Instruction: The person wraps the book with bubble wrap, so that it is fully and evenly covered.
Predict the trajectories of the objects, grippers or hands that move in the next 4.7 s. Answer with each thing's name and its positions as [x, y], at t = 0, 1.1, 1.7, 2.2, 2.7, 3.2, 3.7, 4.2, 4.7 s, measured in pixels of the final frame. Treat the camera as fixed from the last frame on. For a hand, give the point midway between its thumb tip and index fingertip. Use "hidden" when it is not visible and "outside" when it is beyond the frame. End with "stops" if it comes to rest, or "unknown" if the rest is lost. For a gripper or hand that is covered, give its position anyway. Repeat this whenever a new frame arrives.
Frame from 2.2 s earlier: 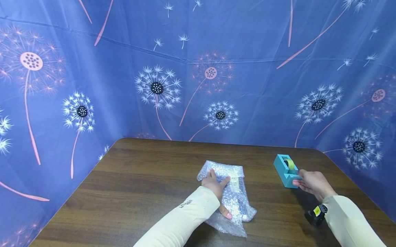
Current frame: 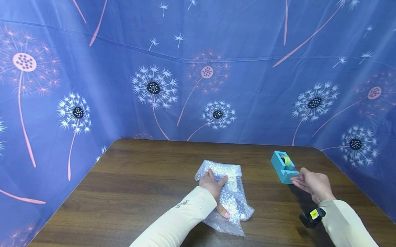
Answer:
strip of clear tape: [296, 169] [300, 176] [300, 182] [294, 183] [287, 184] [280, 188] [259, 183] [241, 172] [227, 171]
right hand: [306, 177] [312, 186] [310, 190] unknown

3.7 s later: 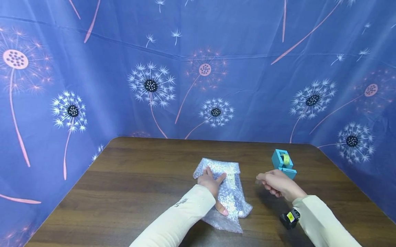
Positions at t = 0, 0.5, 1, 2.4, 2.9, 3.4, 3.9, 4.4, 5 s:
strip of clear tape: [258, 181] [239, 170] [225, 169] [227, 177] [227, 178] stops
left hand: [228, 194] [226, 193] [224, 191] [224, 192] [226, 187] [226, 178] stops
right hand: [267, 184] [250, 173] [232, 168] [233, 179] [233, 180] [234, 181] [236, 184] [238, 186] [235, 175]

